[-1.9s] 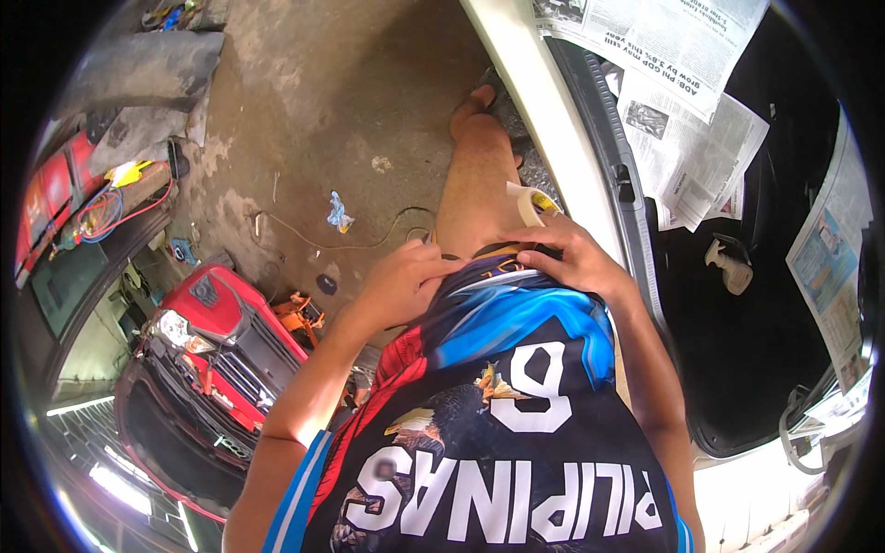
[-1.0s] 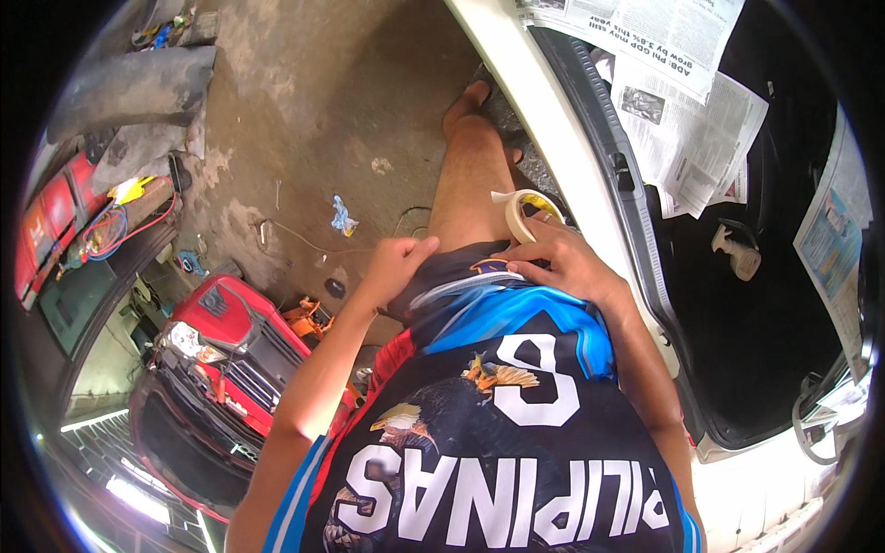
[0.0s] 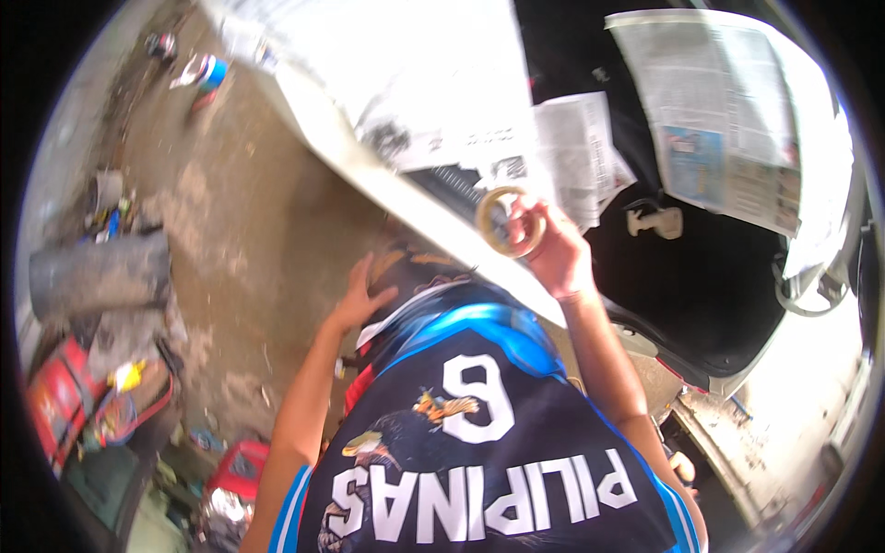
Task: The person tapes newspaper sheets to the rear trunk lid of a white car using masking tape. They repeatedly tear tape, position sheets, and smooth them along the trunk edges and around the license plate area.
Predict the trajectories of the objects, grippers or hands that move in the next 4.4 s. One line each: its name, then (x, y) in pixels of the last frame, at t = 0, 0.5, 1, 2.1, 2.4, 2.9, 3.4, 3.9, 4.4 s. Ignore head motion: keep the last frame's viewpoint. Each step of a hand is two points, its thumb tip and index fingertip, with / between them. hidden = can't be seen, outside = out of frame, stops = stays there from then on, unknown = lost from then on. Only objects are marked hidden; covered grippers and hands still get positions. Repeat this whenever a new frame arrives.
masking tape roll: (509, 221) (485, 130) (434, 14) (433, 109) (381, 117) (508, 102) (560, 101) (622, 107) (502, 63)
black-and-white newspaper sheet: (567, 159) (567, 159) (567, 159) (553, 141) (547, 136) (671, 269) (657, 343) (670, 247) (650, 240)
left hand: (380, 276)/(368, 257) (446, 109)/(441, 71) (434, 4)/outside (439, 128)/(459, 111) (396, 135)/(417, 115) (547, 151)/(547, 128) (593, 193)/(575, 203) (617, 221)/(593, 172) (560, 96)/(546, 116)
right hand: (549, 215)/(518, 207) (531, 185)/(526, 110) (817, 231)/(820, 233) (566, 193)/(555, 203) (537, 179)/(540, 192) (607, 287)/(608, 292) (631, 391)/(633, 386) (690, 287)/(715, 276) (707, 215)/(715, 207)

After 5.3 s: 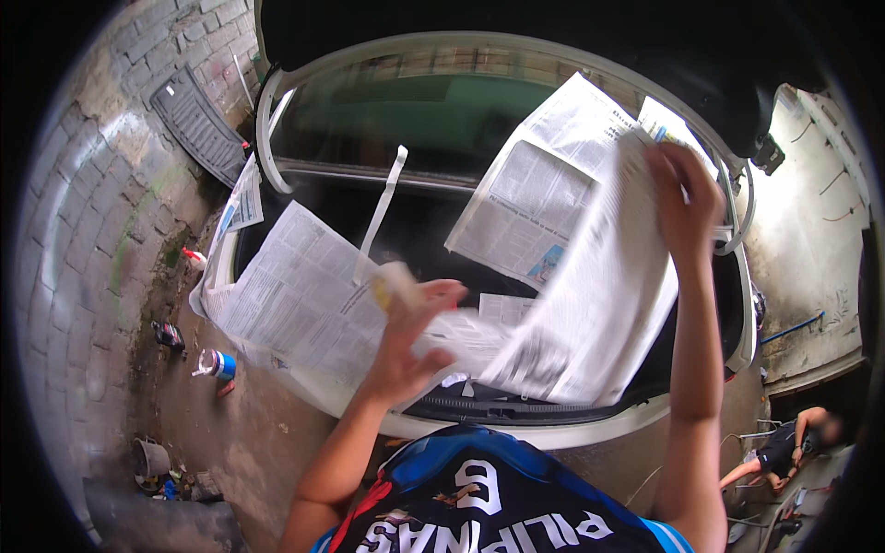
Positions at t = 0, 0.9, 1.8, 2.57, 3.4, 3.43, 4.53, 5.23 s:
masking tape roll: (394, 288) (492, 94) (418, 307) (427, 281) (396, 285) (394, 285) (340, 365) (354, 365)
black-and-white newspaper sheet: (597, 290) (511, 192) (510, 200) (520, 197) (511, 200) (510, 200) (517, 189) (504, 222)
left hand: (444, 347)/(441, 302) (502, 109)/(473, 62) (421, 286)/(426, 272) (451, 231)/(445, 243) (408, 226)/(413, 237) (405, 227)/(410, 238) (339, 329)/(348, 328) (356, 322)/(363, 331)
right hand: (653, 164)/(652, 157) (529, 76)/(523, 77) (518, 74)/(519, 75) (522, 77)/(522, 72) (511, 79)/(519, 70) (512, 78)/(523, 67) (443, 234)/(443, 236) (420, 306)/(416, 305)

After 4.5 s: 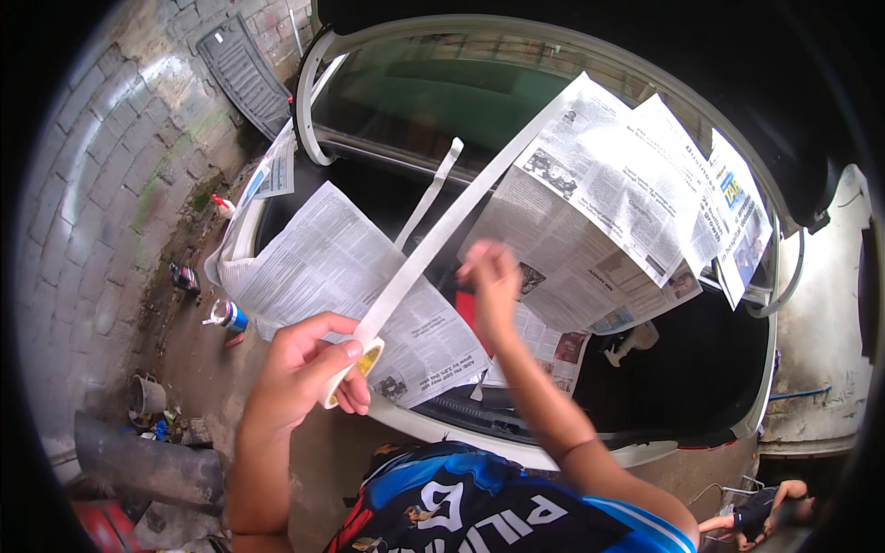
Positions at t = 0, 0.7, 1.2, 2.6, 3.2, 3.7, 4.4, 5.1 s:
masking tape roll: (354, 371) (374, 363) (394, 349) hidden hidden hidden (524, 368) (524, 368)
black-and-white newspaper sheet: (574, 207) (553, 240) (548, 256) (555, 251) (589, 254) (628, 263) (493, 361) outside
left hand: (359, 344)/(369, 340) (379, 336)/(385, 342) (400, 324)/(402, 335) (422, 319)/(424, 316) (475, 344)/(483, 351) (495, 285)/(505, 300) (453, 251)/(456, 243) outside
right hand: (486, 240)/(485, 241) (447, 310)/(444, 306) (444, 312)/(429, 313) (448, 311)/(442, 307) (480, 341)/(467, 333) (531, 367)/(510, 371) (401, 477)/(384, 453) (531, 545)/(527, 529)

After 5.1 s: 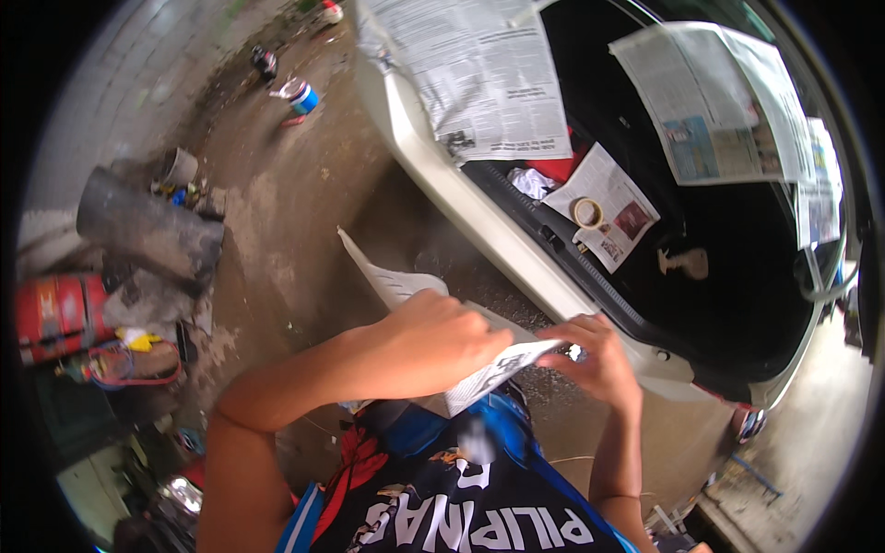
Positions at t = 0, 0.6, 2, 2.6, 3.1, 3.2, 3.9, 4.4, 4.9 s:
black-and-white newspaper sheet: (463, 346) (569, 202) (490, 173) (489, 173) (490, 172) (491, 172) (483, 173) (509, 180) (520, 179)
left hand: (474, 354)/(474, 344) (526, 240)/(531, 244) (556, 249)/(522, 229) (552, 246)/(526, 224) (552, 240)/(530, 223) (554, 242)/(531, 223) (564, 251)/(540, 228) (569, 256)/(542, 238) (582, 276)/(559, 248)
right hand: (543, 367)/(550, 338) (527, 108)/(523, 101) (454, 130)/(453, 127) (456, 128)/(445, 121) (452, 118)/(448, 111) (449, 117)/(447, 110) (431, 114)/(427, 116) (501, 179)/(492, 185) (513, 176)/(496, 188)

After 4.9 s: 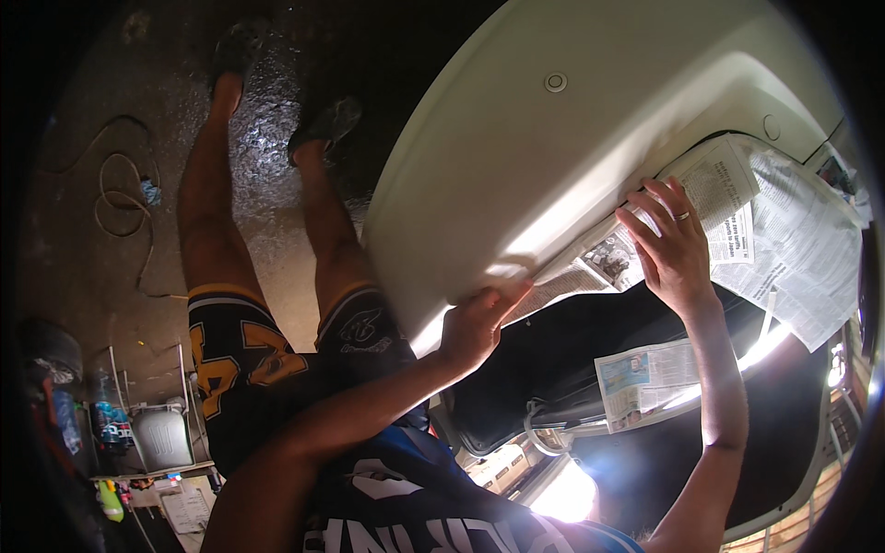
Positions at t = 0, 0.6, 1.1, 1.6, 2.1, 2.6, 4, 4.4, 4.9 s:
left hand: (494, 310)/(527, 282) (495, 315)/(512, 287) (477, 330)/(473, 331) (478, 325)/(470, 327) (479, 322)/(468, 323) (474, 331)/(466, 327) (464, 331)/(459, 346) (462, 333)/(457, 347) (459, 336)/(455, 353)
right hand: (634, 234)/(621, 211) (584, 273)/(573, 253) (624, 233)/(621, 206) (629, 224)/(629, 207) (547, 307)/(542, 288) (538, 312)/(529, 296) (494, 344)/(482, 324) (575, 281)/(572, 258) (534, 314)/(526, 287)

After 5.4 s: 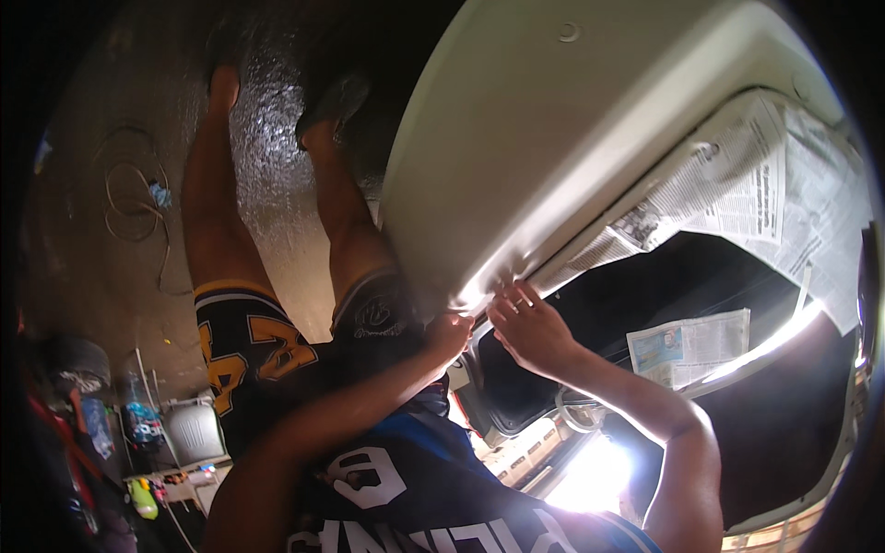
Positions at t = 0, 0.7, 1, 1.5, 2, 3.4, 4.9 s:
black-and-white newspaper sheet: (657, 210) (672, 167) (657, 180) (641, 168) (653, 175) (616, 158) (616, 158)
left hand: (471, 320)/(471, 327) (317, 210)/(330, 212) (300, 195)/(314, 197) (160, 157)/(178, 154) (155, 144)/(173, 141) outside (629, 253)/(617, 205)
right hand: (502, 330)/(498, 307) (589, 197)/(600, 184) (670, 110)/(679, 104) (539, 224)/(555, 209) (555, 235)/(561, 211) (411, 361)/(410, 357) (615, 329)/(608, 309)

